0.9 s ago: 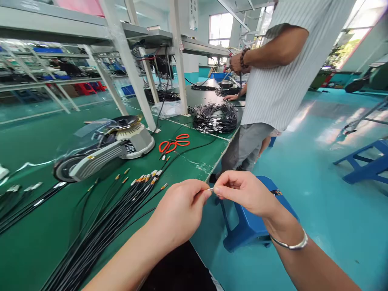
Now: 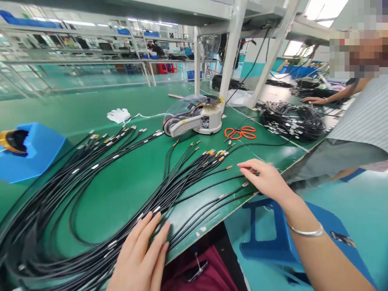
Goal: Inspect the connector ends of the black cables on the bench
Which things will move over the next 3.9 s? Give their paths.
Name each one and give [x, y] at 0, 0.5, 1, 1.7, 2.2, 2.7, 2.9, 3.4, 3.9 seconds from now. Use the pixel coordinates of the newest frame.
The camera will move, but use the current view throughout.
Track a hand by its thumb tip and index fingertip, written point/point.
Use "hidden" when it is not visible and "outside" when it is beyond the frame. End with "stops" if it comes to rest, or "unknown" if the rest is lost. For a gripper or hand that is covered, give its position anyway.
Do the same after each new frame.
black cable with metal connector: hidden hidden hidden hidden [165, 207] [178, 174] [203, 164] [220, 157] [251, 151]
left hand: [162, 247]/[172, 226] [125, 250]/[137, 236] [118, 268]/[131, 251] outside/[115, 288] outside/[115, 276] [146, 232]/[152, 204] [199, 173]/[203, 171] [222, 164]/[215, 172] [292, 147]/[280, 156]

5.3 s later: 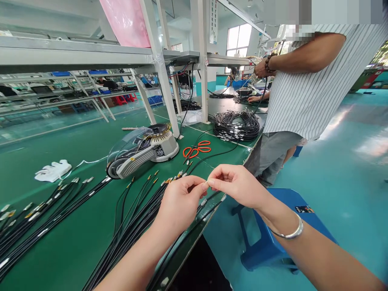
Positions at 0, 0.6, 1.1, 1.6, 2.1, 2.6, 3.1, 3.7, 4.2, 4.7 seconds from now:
black cable with metal connector: [196, 188] [195, 191] [197, 221] outside outside hidden hidden hidden hidden hidden
black cable with metal connector: hidden hidden hidden hidden hidden outside [131, 252] [182, 216] [186, 216] [188, 214]
left hand: [208, 184]/[210, 193] [206, 186]/[203, 200] [179, 263]/[186, 241] outside outside outside unknown

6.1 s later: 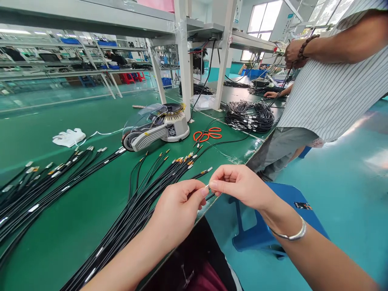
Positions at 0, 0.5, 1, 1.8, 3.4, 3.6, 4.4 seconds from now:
black cable with metal connector: [200, 191] [163, 233] [148, 283] [148, 283] hidden hidden hidden
black cable with metal connector: hidden hidden hidden [85, 286] [134, 203] [143, 188] [202, 159]
left hand: [209, 189]/[211, 205] [211, 206]/[216, 210] outside outside unknown
right hand: [210, 185]/[212, 189] [218, 194]/[220, 200] [204, 191]/[197, 189] [102, 264]/[105, 263] [186, 149]/[185, 151] [194, 148]/[192, 151] [221, 149]/[222, 153]

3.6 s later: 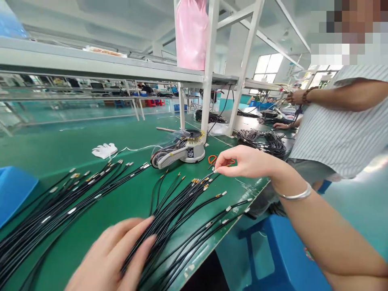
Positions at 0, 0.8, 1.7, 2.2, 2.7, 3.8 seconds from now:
black cable with metal connector: [182, 200] [235, 179] [237, 182] [241, 184] [242, 188] [209, 205]
left hand: [166, 231]/[170, 212] [236, 182]/[234, 193] [242, 183]/[237, 199] [245, 186]/[236, 201] [248, 189]/[241, 204] [202, 250]/[211, 232]
right hand: [222, 171]/[219, 173] [246, 175]/[245, 178] [245, 180]/[245, 185] [249, 183]/[250, 187] [250, 187]/[253, 193] [242, 185]/[240, 186]

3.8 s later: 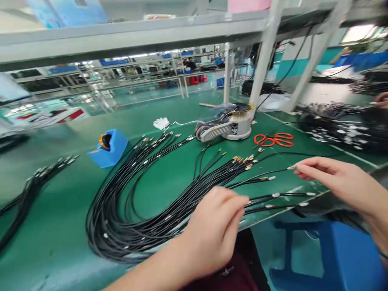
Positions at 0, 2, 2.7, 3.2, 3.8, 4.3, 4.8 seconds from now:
black cable with metal connector: [249, 180] [201, 228] hidden hidden hidden hidden hidden
black cable with metal connector: hidden [179, 231] hidden [203, 175] [132, 230] [133, 226] [142, 251]
left hand: [241, 216]/[253, 204] [145, 214]/[156, 204] unknown

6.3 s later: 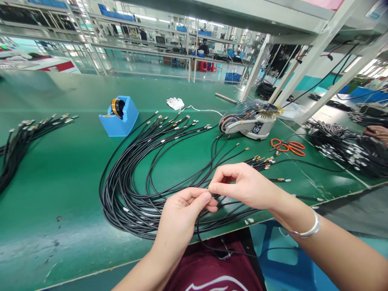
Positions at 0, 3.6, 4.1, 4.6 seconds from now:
left hand: [212, 194]/[215, 199] [129, 141]/[126, 138] [145, 145]/[143, 142] [139, 134]/[137, 134]
right hand: [209, 189]/[215, 196] [188, 221]/[184, 224] unknown

